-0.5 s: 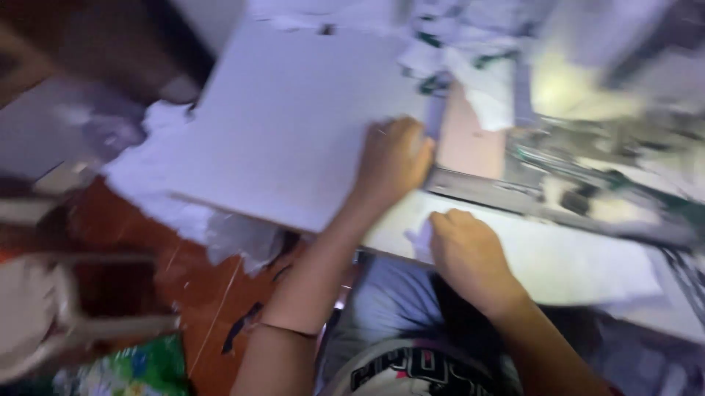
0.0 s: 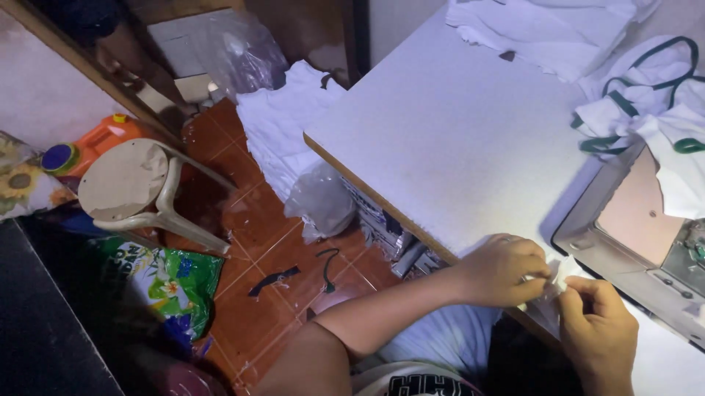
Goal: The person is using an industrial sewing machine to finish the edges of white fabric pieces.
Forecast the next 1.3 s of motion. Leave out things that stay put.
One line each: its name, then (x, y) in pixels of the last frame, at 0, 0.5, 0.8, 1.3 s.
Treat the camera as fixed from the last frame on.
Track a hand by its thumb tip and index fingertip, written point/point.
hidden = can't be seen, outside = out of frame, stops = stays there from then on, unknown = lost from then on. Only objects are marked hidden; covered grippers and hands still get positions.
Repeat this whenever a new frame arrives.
white fabric piece: (566, 273) (567, 278) (576, 298) (566, 302)
left hand: (545, 283)/(544, 278) (556, 283)/(553, 280) (536, 277)/(548, 268) (559, 271)/(551, 280)
right hand: (570, 294)/(565, 285) (567, 290)/(563, 287) (608, 301)/(610, 297) (583, 292)/(581, 286)

